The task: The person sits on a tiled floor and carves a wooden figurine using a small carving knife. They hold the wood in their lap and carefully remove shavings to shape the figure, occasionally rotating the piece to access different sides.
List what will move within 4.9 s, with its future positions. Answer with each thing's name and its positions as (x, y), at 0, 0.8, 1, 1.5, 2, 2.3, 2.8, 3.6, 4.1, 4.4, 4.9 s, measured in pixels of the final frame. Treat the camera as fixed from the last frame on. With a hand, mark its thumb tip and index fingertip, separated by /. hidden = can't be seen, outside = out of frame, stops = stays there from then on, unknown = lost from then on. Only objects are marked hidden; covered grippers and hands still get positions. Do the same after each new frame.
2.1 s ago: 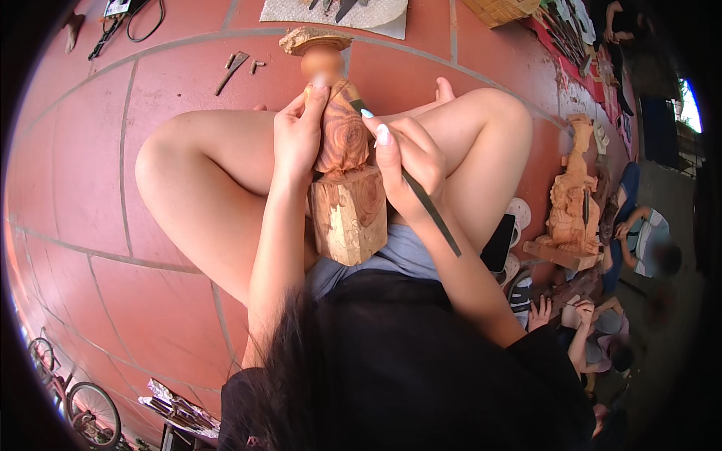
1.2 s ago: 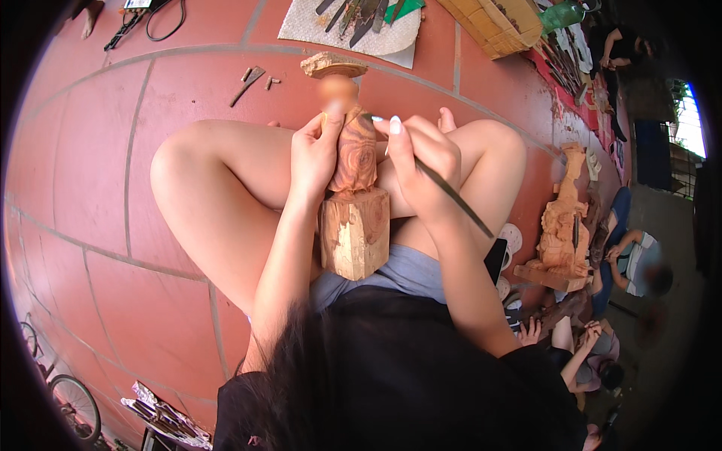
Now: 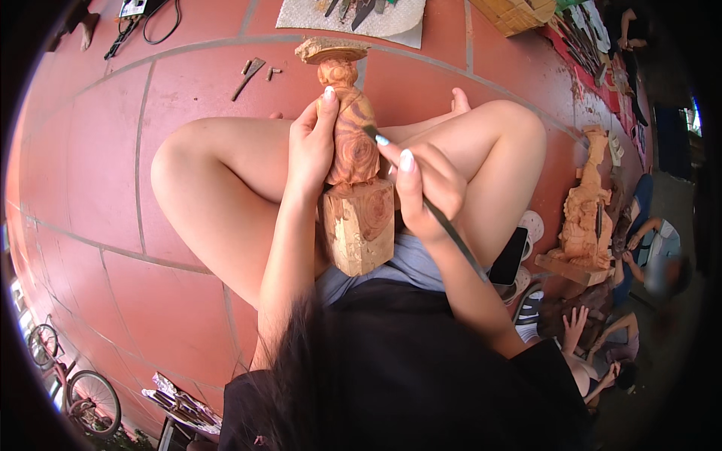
flat metal carving chisel: (426, 203) (402, 229) (406, 210) (413, 227) (408, 237) (408, 245) (410, 214) (420, 219) (418, 220) (422, 204) (425, 199)
left hand: (327, 91)/(350, 97) (315, 94)/(341, 103) (317, 93)/(344, 103) (321, 91)/(345, 99) (323, 91)/(346, 100) (323, 90)/(346, 101) (330, 87)/(350, 98) (333, 86)/(351, 95) (332, 87)/(346, 95) (334, 90)/(347, 98) (350, 95)/(350, 97)
right hand: (401, 155)/(388, 143) (379, 194)/(374, 176) (382, 180)/(378, 163) (388, 186)/(381, 167) (387, 199)/(378, 185) (383, 199)/(373, 188) (388, 181)/(379, 166) (397, 178)/(387, 164) (399, 180)/(386, 170) (402, 168)/(385, 159) (406, 160)/(390, 150)

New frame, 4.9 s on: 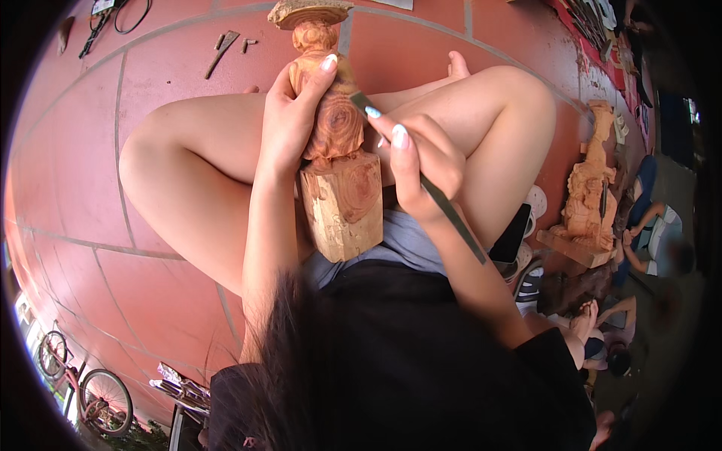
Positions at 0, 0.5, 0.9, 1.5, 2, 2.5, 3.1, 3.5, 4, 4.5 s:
small wooden figurine with block base: (336, 133) (333, 131) (336, 132) (334, 132) (331, 131) (335, 131) (339, 129) (338, 127) (344, 125) (355, 130)
flat metal carving chisel: (420, 177) (414, 206) (431, 173) (432, 175) (420, 200) (419, 166) (421, 174) (410, 157) (407, 207) (430, 188)
left hand: (329, 59)/(331, 62) (347, 74)/(328, 64) (351, 74)/(330, 64) (342, 74)/(329, 66) (339, 73)/(327, 66) (316, 58)/(331, 60) (296, 52)/(327, 60) (297, 54)/(329, 61) (319, 48)/(340, 59) (354, 60)/(351, 70)
right hand: (396, 132)/(377, 120) (394, 158)/(373, 146) (410, 125)/(385, 117) (413, 126)/(382, 120) (400, 147)/(373, 143) (386, 124)/(367, 113) (380, 115)/(367, 111) (377, 113)/(362, 103) (375, 148)/(359, 134) (393, 131)/(381, 122)

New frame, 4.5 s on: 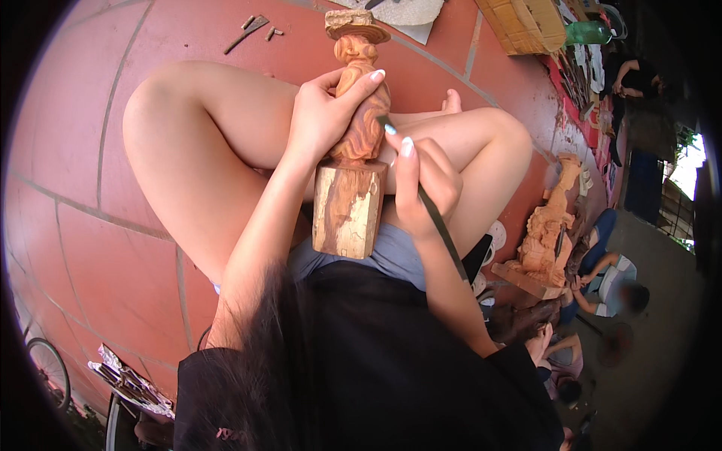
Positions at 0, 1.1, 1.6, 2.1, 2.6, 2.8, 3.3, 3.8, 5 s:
flat metal carving chisel: (424, 197) (429, 181) (411, 232) (425, 208) (433, 210) (417, 231) (439, 185) (407, 226) (409, 221)
left hand: (378, 76)/(366, 84) (378, 74)/(355, 77) (391, 87)/(359, 82) (386, 87)/(353, 83) (385, 84)/(350, 77) (382, 89)/(350, 81) (377, 86)/(349, 82) (373, 86)/(354, 85) (362, 87)/(349, 90)
right hand: (403, 143)/(393, 134) (404, 139)/(392, 133) (392, 174)/(379, 163) (398, 161)/(387, 155) (412, 153)/(396, 146) (397, 176)/(384, 167) (416, 145)/(399, 135) (395, 172)/(384, 160) (391, 173)/(386, 159)

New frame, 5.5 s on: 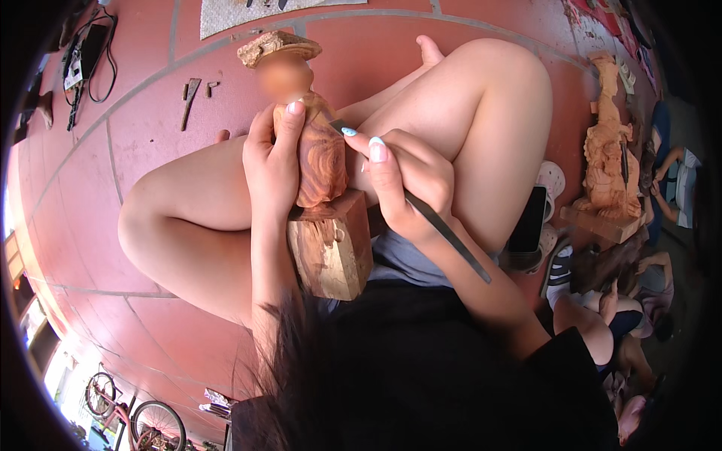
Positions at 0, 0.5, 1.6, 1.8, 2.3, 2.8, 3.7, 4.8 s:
flat metal carving chisel: (412, 200) (396, 256) (396, 211) (416, 191) (405, 237) (399, 213) (393, 209) (389, 261)
left hand: (296, 104)/(299, 107) (290, 102)/(300, 106) (269, 96)/(308, 112) (271, 96)/(305, 110) (273, 100)/(301, 115) (266, 102)/(302, 117) (243, 111)/(282, 112) (282, 118)/(296, 103)
right hand: (377, 165)/(352, 152) (363, 205)/(345, 187) (360, 157)/(345, 150) (365, 152)/(347, 145) (365, 174)/(348, 169) (362, 167)/(350, 163) (353, 169)/(336, 152) (348, 208)/(331, 193)

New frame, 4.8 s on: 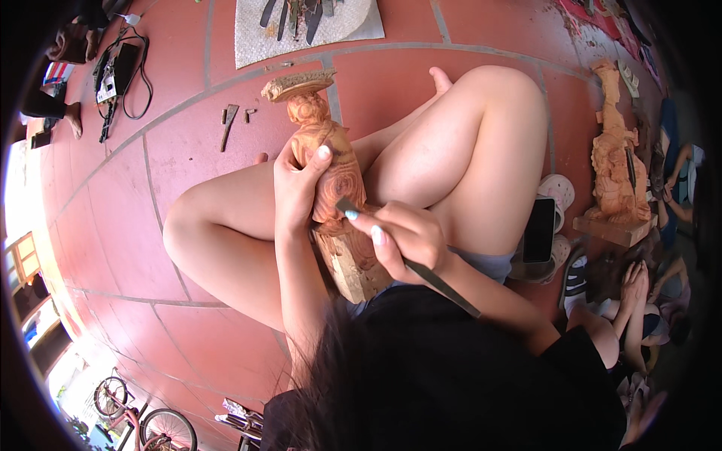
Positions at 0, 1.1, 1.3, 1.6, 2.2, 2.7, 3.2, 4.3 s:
flat metal carving chisel: (406, 260) (398, 228) (406, 257) (411, 247) (406, 257) (413, 216) (412, 236) (491, 200)
left hand: (316, 144)/(326, 131) (302, 139)/(319, 121) (304, 136)/(322, 122) (304, 136)/(322, 122) (301, 137)/(323, 122) (276, 134)/(322, 121) (260, 141)/(317, 120) (325, 153)/(322, 123)
right hand: (372, 217)/(358, 205) (364, 192)/(349, 179) (376, 217)/(359, 205) (382, 207)/(361, 198) (374, 216)/(358, 206) (371, 183)/(352, 172) (361, 174)/(346, 172) (473, 157)/(437, 146)

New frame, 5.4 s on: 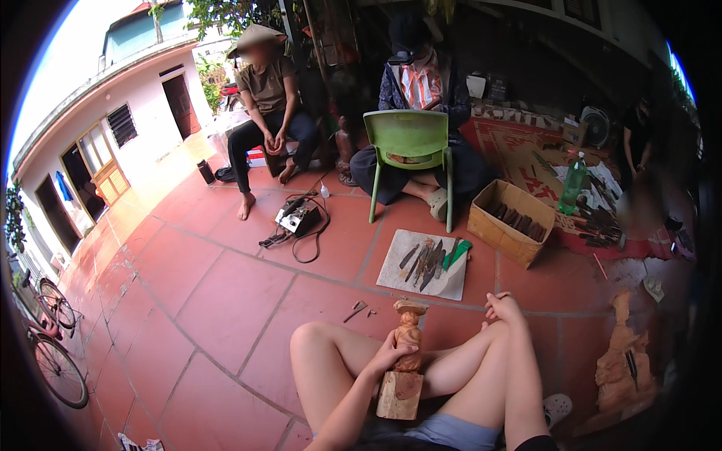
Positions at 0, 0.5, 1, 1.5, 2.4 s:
small wooden figurine with block base: (406, 361) (406, 361) (406, 362) (409, 325) (415, 288)
left hand: (416, 347)/(407, 330) (411, 351)/(407, 329) (417, 350)/(407, 331) (424, 315)/(408, 294) (430, 305)/(413, 279)

